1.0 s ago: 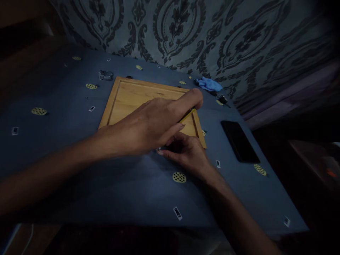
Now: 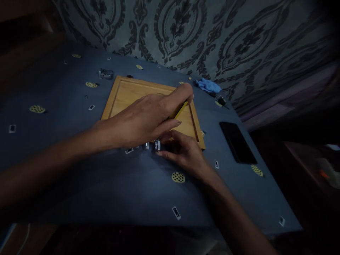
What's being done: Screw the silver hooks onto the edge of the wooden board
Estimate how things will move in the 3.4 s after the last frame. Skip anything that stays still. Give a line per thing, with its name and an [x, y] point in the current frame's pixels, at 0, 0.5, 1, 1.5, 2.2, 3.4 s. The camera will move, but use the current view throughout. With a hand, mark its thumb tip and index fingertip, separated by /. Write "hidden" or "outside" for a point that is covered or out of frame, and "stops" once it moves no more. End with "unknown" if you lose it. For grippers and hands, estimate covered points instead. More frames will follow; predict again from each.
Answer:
right hand: [154, 152]/[159, 142] [152, 153]/[152, 138] [153, 152]/[152, 142] [156, 151]/[157, 145] [154, 153]/[153, 142] [154, 151]/[154, 143]

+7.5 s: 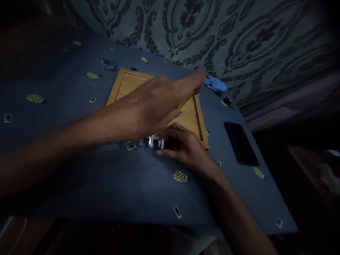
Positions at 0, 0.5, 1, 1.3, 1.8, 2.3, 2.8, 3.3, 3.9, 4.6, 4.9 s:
yellow and black screwdriver: [180, 108] [179, 107] [177, 105] [172, 99] [176, 104] [173, 103] [171, 102] [171, 103] [172, 102] [173, 103] [171, 101]
left hand: [173, 112]/[196, 99] [179, 110]/[194, 101] [169, 111]/[188, 102] [168, 105]/[185, 94] [173, 109]/[187, 100] [170, 110]/[188, 103] [165, 107]/[180, 98] [166, 108]/[181, 98] [168, 108]/[180, 99] stops

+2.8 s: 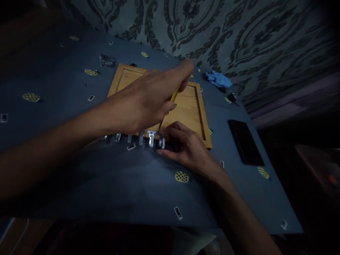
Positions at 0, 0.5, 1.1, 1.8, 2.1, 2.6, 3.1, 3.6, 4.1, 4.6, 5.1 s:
yellow and black screwdriver: [172, 100] [173, 101] [173, 100] [174, 101] [172, 99] [169, 94] [176, 100] [197, 119] [203, 124] [200, 124] [195, 121]
left hand: [166, 105]/[182, 96] [167, 107]/[183, 96] [168, 107]/[182, 97] [168, 108]/[183, 97] [168, 108]/[184, 98] [169, 101]/[180, 88] [173, 106]/[185, 94] [184, 128]/[189, 107] [161, 151]/[154, 136] stops
right hand: [155, 150]/[157, 135] [157, 149]/[156, 135] [154, 153]/[159, 134] [157, 149]/[157, 136] [157, 150]/[157, 135] [156, 151]/[157, 135] [158, 151]/[161, 130] [184, 123]/[190, 108] [196, 121]/[192, 121] [190, 123]/[188, 123] [177, 114]/[180, 119]

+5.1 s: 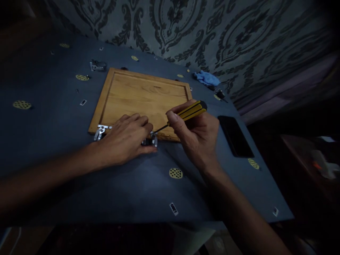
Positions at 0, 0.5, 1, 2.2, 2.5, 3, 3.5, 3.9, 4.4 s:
right hand: [163, 112]/[167, 118] [157, 119]/[164, 118] [157, 122]/[163, 121] [163, 123]/[165, 118] [166, 119]/[169, 118] [170, 113]/[174, 115] [160, 120]/[170, 119] [165, 126]/[166, 118] [157, 121]/[167, 122]

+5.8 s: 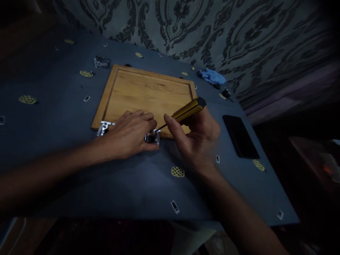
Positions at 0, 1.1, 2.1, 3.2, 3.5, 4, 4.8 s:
yellow and black screwdriver: [180, 116] [180, 117] [182, 116] [182, 117] [181, 117] [191, 115] [185, 116]
right hand: [162, 116]/[175, 123] [165, 114]/[171, 117] [167, 114]/[173, 116] [163, 114]/[175, 119] [161, 114]/[176, 120] [179, 107]/[184, 115] [171, 111]/[177, 117]

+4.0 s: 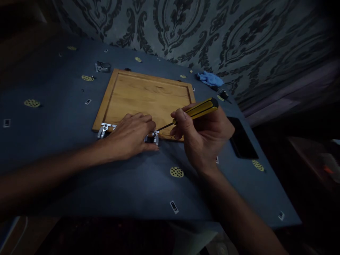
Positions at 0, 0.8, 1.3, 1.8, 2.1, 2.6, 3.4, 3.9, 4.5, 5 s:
yellow and black screwdriver: [187, 116] [181, 117] [183, 117] [183, 116] [188, 116] [183, 116] [179, 118] [180, 118] [178, 119] [177, 117]
right hand: [175, 108]/[181, 116] [168, 112]/[174, 118] [174, 109]/[178, 115] [174, 109]/[178, 115] [179, 107]/[181, 114] [175, 108]/[178, 114] [161, 122]/[170, 114] [158, 121]/[173, 120] [166, 118]/[170, 115] [165, 116]/[168, 114]

